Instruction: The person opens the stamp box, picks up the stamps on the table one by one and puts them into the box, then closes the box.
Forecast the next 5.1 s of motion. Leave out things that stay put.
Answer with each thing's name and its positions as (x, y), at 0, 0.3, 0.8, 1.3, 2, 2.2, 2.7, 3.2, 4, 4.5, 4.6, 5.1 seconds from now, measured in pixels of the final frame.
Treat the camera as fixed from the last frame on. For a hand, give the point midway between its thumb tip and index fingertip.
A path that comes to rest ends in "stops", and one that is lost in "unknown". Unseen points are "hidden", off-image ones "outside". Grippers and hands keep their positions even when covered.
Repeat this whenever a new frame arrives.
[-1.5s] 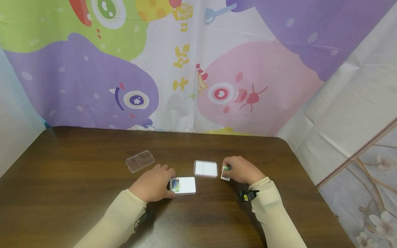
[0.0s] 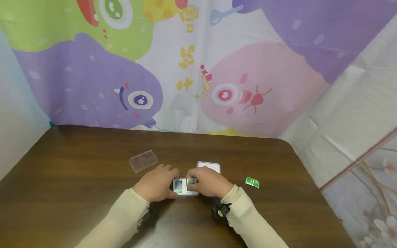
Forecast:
right hand: (187, 183) (189, 182) (187, 182) (189, 184) (190, 185) (189, 183) (189, 184) (189, 183) (207, 167) stops

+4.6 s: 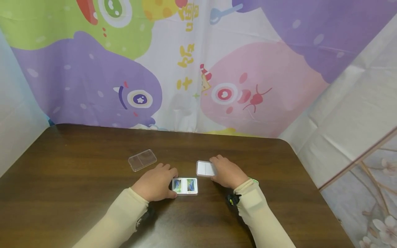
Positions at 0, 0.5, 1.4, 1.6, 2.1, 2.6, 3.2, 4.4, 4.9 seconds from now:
white stamp box base: (185, 186) (185, 186) (184, 186) (185, 185) (183, 184) (183, 184) (183, 183) (182, 180) (181, 173)
clear plastic box lid: (208, 168) (208, 168) (208, 168) (209, 169) (209, 168) (209, 168) (209, 168) (223, 159) (224, 158)
blue-green landscape stamp: (191, 185) (191, 185) (191, 185) (190, 184) (189, 182) (189, 182) (189, 182) (188, 178) (187, 171)
left hand: (175, 185) (176, 185) (175, 184) (175, 184) (174, 183) (173, 183) (173, 182) (173, 179) (172, 174)
right hand: (208, 168) (209, 168) (210, 169) (209, 168) (210, 168) (210, 168) (210, 168) (224, 160) (224, 161)

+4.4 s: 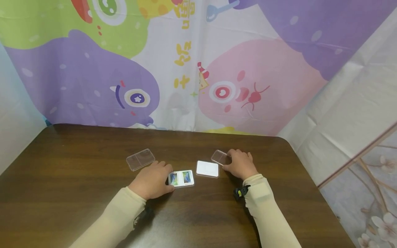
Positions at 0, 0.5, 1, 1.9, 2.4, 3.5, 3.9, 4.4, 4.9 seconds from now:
white stamp box base: (181, 179) (180, 172) (180, 164) stops
white stamp box base: (208, 169) (208, 169) (208, 169) (206, 169) (206, 177) (192, 191) stops
blue-green landscape stamp: (187, 177) (185, 170) (184, 161) stops
left hand: (172, 179) (170, 173) (171, 165) (182, 171) (182, 179) (183, 191) (181, 191) stops
right hand: (222, 159) (222, 159) (220, 159) (205, 167) (205, 174) (192, 188) (191, 189) (231, 171) (244, 176)

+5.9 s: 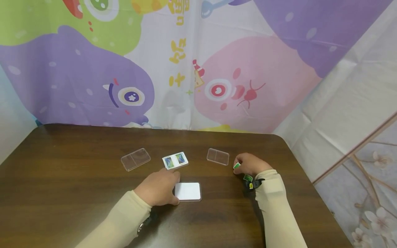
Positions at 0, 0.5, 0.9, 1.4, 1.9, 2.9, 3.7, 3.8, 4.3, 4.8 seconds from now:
small green stamp: (237, 166) (233, 158) (230, 153) (226, 165) (224, 179) (213, 169) (195, 188) (194, 188) (195, 185) (196, 185)
right hand: (232, 168) (226, 161) (222, 156) (222, 167) (222, 177) (210, 168) (192, 183) stops

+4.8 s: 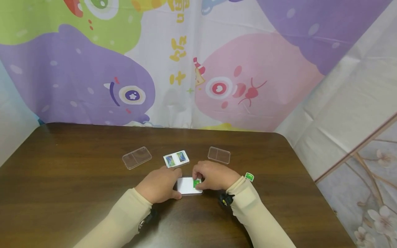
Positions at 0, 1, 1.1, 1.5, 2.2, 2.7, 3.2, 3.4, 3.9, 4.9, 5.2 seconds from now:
small green stamp: (249, 176) (249, 176) hidden hidden hidden hidden (244, 177) (240, 177) (235, 175) (226, 167) (219, 163)
right hand: (194, 181) (197, 178) (199, 176) (215, 170) (245, 175) (245, 172) (238, 170) (232, 170) (229, 170) (222, 164) (216, 160)

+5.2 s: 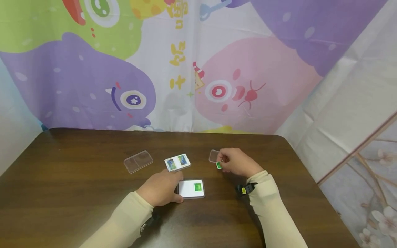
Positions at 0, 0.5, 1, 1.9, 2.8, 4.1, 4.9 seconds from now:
small green stamp: (220, 165) (202, 170) (195, 173) (183, 187) stops
right hand: (217, 162) (203, 167) (195, 170) (184, 181) (184, 181) (185, 184) (215, 155)

